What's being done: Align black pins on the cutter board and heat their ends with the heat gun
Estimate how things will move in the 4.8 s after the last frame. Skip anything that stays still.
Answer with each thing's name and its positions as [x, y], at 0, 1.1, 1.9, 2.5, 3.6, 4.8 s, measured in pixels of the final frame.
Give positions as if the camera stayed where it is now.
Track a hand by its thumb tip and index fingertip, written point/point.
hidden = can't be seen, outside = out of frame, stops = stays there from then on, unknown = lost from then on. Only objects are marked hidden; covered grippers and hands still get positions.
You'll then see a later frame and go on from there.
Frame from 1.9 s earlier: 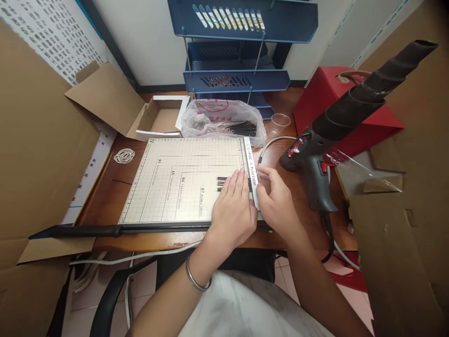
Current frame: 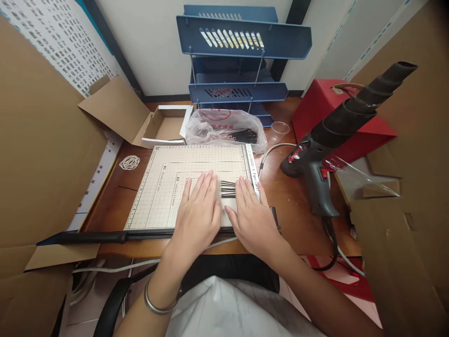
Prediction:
bunch of black pins: [229, 189] [229, 190] [236, 191] [242, 192] [236, 190] [236, 190]
left hand: [216, 197]/[218, 176] [225, 199]/[230, 186] [239, 213]/[236, 188] [259, 229]/[242, 189] [268, 235]/[246, 190] [268, 233]/[247, 189]
right hand: [227, 205]/[235, 182] [228, 206]/[235, 183] [230, 207]/[233, 185] [249, 189]/[244, 187] [254, 181]/[249, 174] [252, 181]/[252, 165]

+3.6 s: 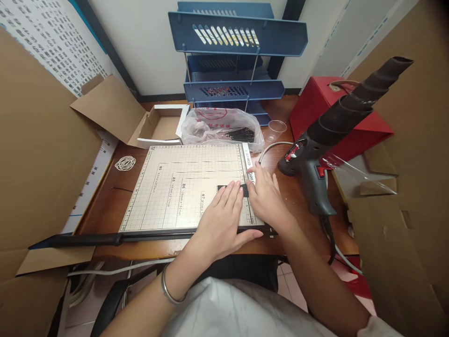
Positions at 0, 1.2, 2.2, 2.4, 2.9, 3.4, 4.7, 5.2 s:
black heat gun: [323, 137] [323, 137] [323, 137] [323, 137] [323, 137] [323, 137] [395, 144] [405, 155]
left hand: [265, 236]/[243, 190] [265, 234]/[243, 189] [266, 231]/[243, 188] [266, 232]/[244, 187] [231, 214]/[218, 179] [224, 214]/[215, 186] [251, 220]/[249, 197] [252, 221]/[250, 197]
right hand: [251, 181]/[246, 173] [249, 181]/[249, 164] [255, 175]/[251, 158] [248, 182]/[246, 161] [304, 180]/[325, 161] [309, 166]/[320, 156] [379, 140]/[327, 140] unknown

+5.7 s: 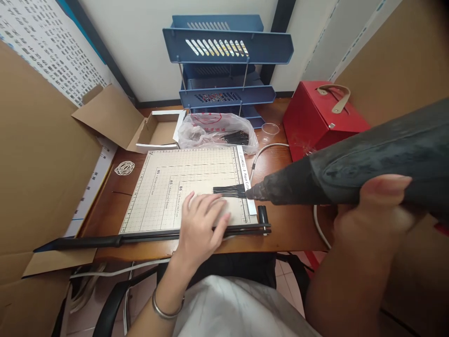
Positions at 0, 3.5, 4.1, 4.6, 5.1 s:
black heat gun: [382, 164] hidden hidden [360, 152] [365, 147]

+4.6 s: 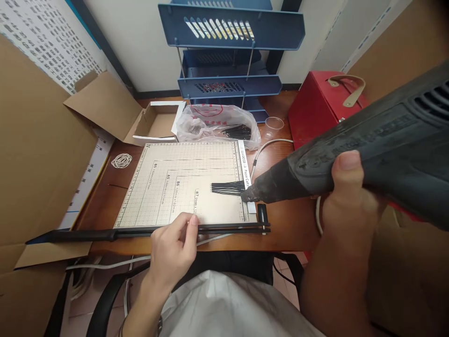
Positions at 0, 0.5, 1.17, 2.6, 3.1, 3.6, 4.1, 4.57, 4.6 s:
bunch of black pins: [228, 188] [225, 188] [213, 188] stops
black heat gun: [375, 150] [381, 144] [351, 145] [362, 150] [356, 146] [350, 142] [345, 137] stops
left hand: [194, 219]/[198, 228] [232, 202]/[230, 179] [184, 190]/[175, 212] [187, 190]/[173, 213] [190, 187]/[172, 212] [159, 193]/[167, 188] [163, 188]/[165, 187] [206, 180]/[193, 168] [206, 180]/[192, 166]
right hand: [336, 145]/[336, 128] [349, 139]/[341, 138] [306, 152]/[312, 137] [336, 156]/[339, 142] unknown

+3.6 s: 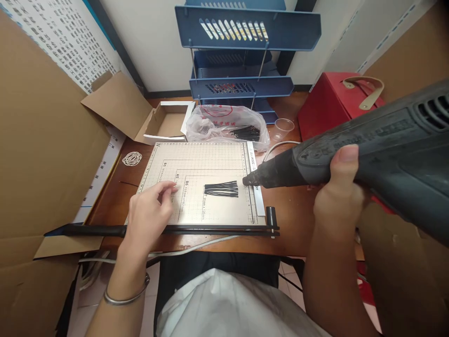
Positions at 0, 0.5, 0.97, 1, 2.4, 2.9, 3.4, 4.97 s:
black heat gun: [373, 146] [367, 141] [367, 139] [365, 139] [375, 154] [362, 146] [384, 145] [322, 125]
left hand: [169, 191]/[176, 187] [173, 187]/[174, 186] [215, 180]/[202, 168] [214, 180]/[201, 166] [208, 188]/[197, 173] [206, 181]/[197, 168] [221, 206]/[216, 180] [323, 189]/[333, 182]

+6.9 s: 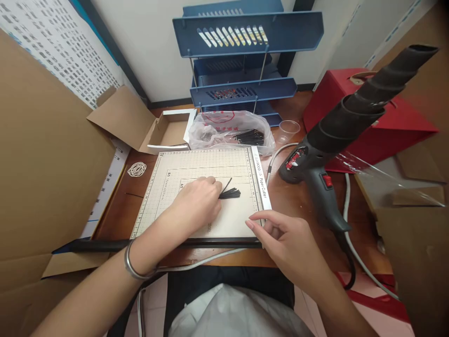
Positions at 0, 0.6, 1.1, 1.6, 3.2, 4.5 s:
bunch of black pins: [227, 193] [225, 191] [168, 126] hidden [178, 143] [178, 143]
left hand: [216, 199]/[216, 198] [210, 193]/[211, 199] [164, 139]/[164, 139] [193, 127]/[192, 124] unknown
right hand: [247, 220]/[249, 228] [252, 221]/[249, 228] [269, 215]/[265, 221] [270, 214]/[265, 215] [268, 225]/[262, 217] [251, 206]/[246, 202]

